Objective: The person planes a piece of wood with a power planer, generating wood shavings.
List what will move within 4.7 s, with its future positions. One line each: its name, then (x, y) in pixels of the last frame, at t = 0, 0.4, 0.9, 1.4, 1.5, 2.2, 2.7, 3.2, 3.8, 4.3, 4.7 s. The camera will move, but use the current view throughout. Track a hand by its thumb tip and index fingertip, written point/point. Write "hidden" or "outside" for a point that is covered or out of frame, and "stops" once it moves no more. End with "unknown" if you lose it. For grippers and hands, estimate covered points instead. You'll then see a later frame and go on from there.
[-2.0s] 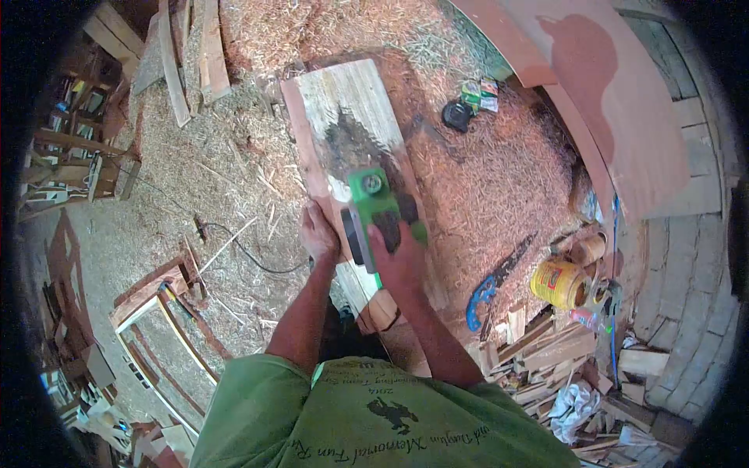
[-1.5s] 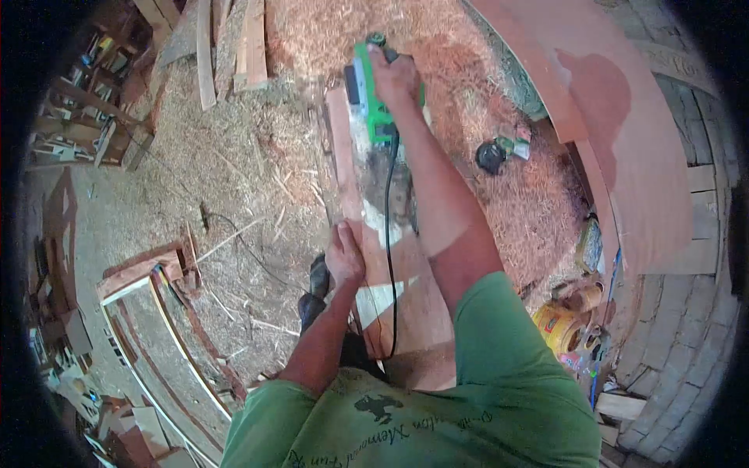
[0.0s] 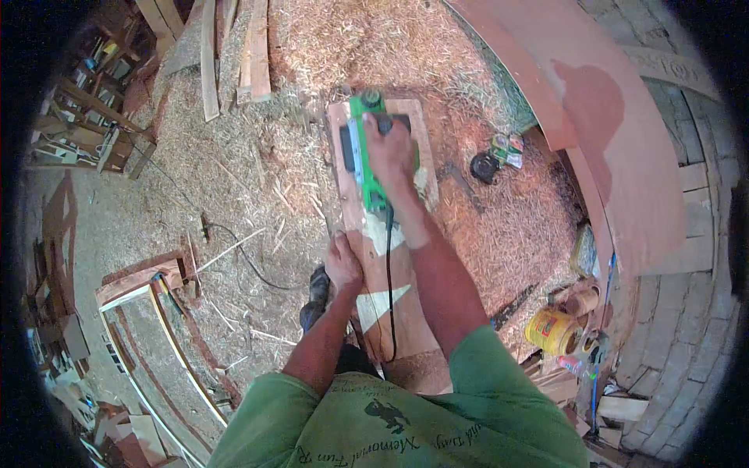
green electric planer: (374, 150) (366, 154) (394, 386) (391, 351) (391, 338) (375, 202) (359, 110) (382, 213) (424, 327) (405, 346) (415, 323)
left hand: (339, 233)/(343, 235) (335, 234)/(342, 240) (368, 235)/(356, 183) (368, 237)/(359, 187) (371, 237)/(361, 188) (263, 255)/(263, 257) (244, 278)/(242, 278) (302, 231)/(305, 223) (411, 358)/(413, 320) (435, 337)/(421, 299) (463, 308)/(443, 282)
right hand: (366, 117)/(382, 130) (365, 122)/(377, 137) (383, 406)/(399, 398) (375, 374)/(393, 369) (372, 362)/(390, 358) (345, 204)/(366, 214) (329, 79)/(346, 92) (352, 203)/(368, 213) (428, 333)/(412, 314) outside outside

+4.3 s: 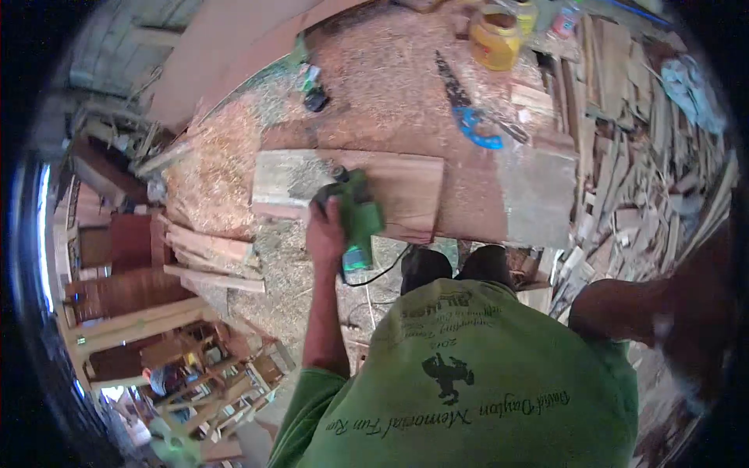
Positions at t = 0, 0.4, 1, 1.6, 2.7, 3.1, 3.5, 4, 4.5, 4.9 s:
green electric planer: (352, 220) (332, 208) (311, 206) (313, 209) (316, 206) (313, 205) (314, 204) (313, 204) (336, 210) (351, 231)
yellow pencil: hidden hidden (354, 189) (338, 186) (346, 182) (344, 180) (343, 178) (407, 176) (486, 178) hidden
left hand: (334, 199)/(320, 198) (311, 175)/(311, 180) (290, 178)/(296, 184) (290, 185)/(294, 185) (293, 179)/(296, 186) (294, 177)/(297, 185) (289, 175)/(294, 188) (294, 174)/(298, 182) (352, 216)/(341, 182) (385, 258)/(387, 231)
right hand: (675, 241)/(603, 152) (639, 399)/(662, 356) (366, 200)/(368, 193) (337, 187)/(342, 182) (355, 183)/(360, 183) (335, 189)/(341, 186) (354, 181)/(359, 184) (340, 189)/(343, 188) (495, 202)/(491, 192) (710, 356)/(701, 360)

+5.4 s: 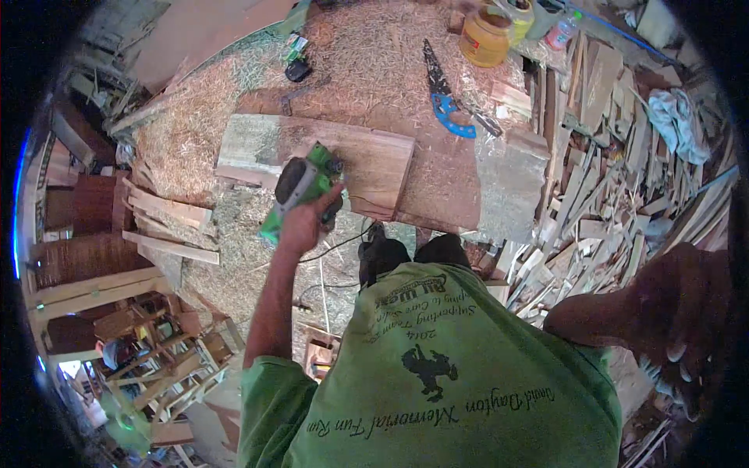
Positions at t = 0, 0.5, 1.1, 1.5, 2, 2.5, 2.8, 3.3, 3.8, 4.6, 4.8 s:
green electric planer: (303, 192) (295, 201) (299, 177) (306, 177) (431, 175) (418, 202) (399, 198) (354, 185) (291, 169) (220, 161) (209, 159)
left hand: (331, 222)/(341, 185) (325, 223)/(317, 192) (325, 188)/(290, 179) (260, 169)/(245, 160) (402, 198)/(382, 179) (333, 222)/(326, 221) (323, 203)/(315, 199) (319, 205)/(317, 201) (329, 204)/(325, 203) (321, 204)/(318, 205) (323, 204)/(319, 204)

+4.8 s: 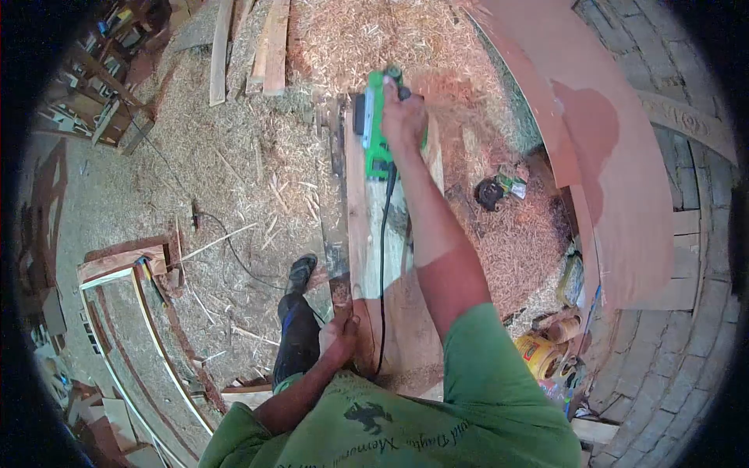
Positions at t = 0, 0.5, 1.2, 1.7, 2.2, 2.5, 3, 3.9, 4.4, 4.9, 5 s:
green electric planer: (383, 122) (412, 355) (422, 312) (418, 183) (408, 176) (430, 371) (435, 352) (438, 146) (445, 279) (449, 360) (454, 347)
wide wooden plank: (394, 232) (391, 232) (383, 229) (380, 235) (387, 246) (381, 235) (378, 233) (379, 239) (375, 236) (372, 232) (369, 230)
left hand: (357, 321)/(350, 303) (345, 259)/(349, 255) (353, 264)/(349, 254) (354, 263)/(352, 257) (355, 264)/(352, 258) (357, 265)/(353, 256) (360, 265)/(353, 257) (357, 261)/(353, 259) (358, 263)/(352, 256) stops
right hand: (386, 83)/(397, 105) (409, 369)/(423, 358) (418, 322)/(427, 318) (416, 157)/(425, 167) (413, 146)/(423, 160) (430, 392)/(438, 384) (434, 367)/(441, 363) (445, 107)/(446, 128) (452, 279)/(460, 273) (447, 378)/(453, 373) (452, 362)/(459, 357)

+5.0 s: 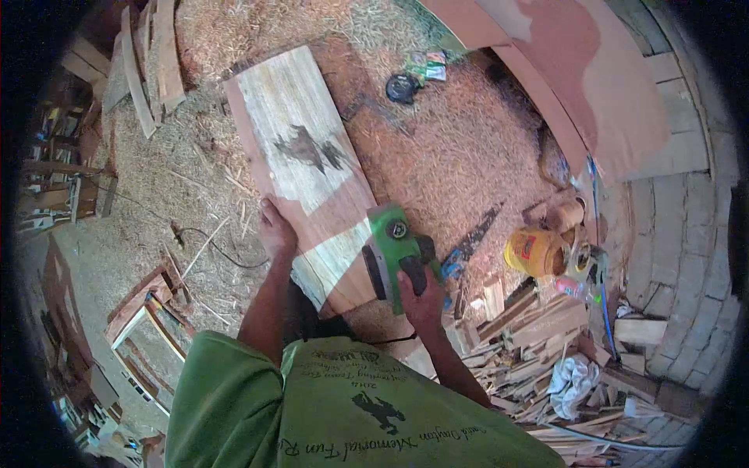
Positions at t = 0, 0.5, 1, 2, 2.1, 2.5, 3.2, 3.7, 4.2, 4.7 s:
green electric planer: (399, 257) (335, 116) (303, 60) (382, 239) (373, 213) (327, 106) (343, 189) (367, 273) (296, 119) (273, 102)
right hand: (399, 275)/(413, 270) (329, 99)/(346, 104) (289, 27)/(309, 49) (378, 261)/(396, 254) (366, 232)/(385, 226) (313, 92)/(333, 95) (329, 186)/(350, 180) (360, 300)/(380, 292) (274, 105)/(303, 107) (259, 76)/(281, 85)

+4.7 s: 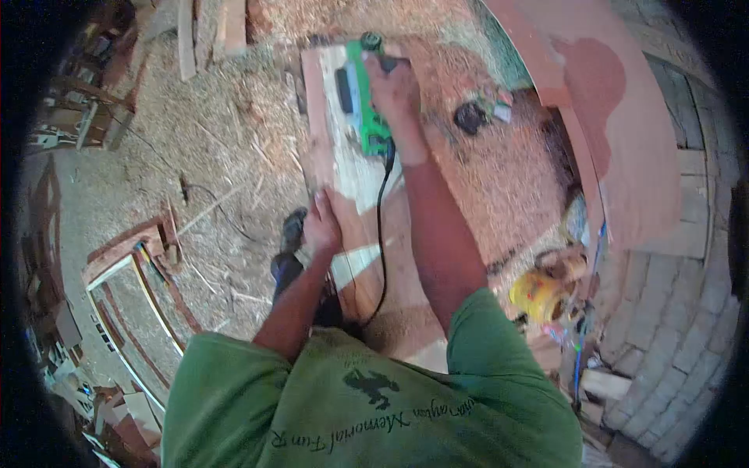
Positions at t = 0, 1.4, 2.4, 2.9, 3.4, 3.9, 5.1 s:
green electric planer: (369, 95) (335, 49) (368, 315) (345, 168) (331, 46) (394, 311) (374, 33)
wide wooden plank: (365, 181) (363, 165) (369, 187) (367, 161) (363, 165) (372, 184) (358, 165)
left hand: (321, 193)/(322, 189) (315, 198)/(326, 205) (329, 174)/(321, 164) (286, 159)/(321, 167) (289, 154)/(323, 166) (321, 171)/(324, 168) (325, 172)/(319, 170)
right hand: (366, 64)/(378, 80) (326, 17)/(348, 36) (352, 340)/(372, 332) (331, 169)/(357, 172) (317, 16)/(338, 32) (390, 331)/(406, 320) (367, 1)/(383, 21)

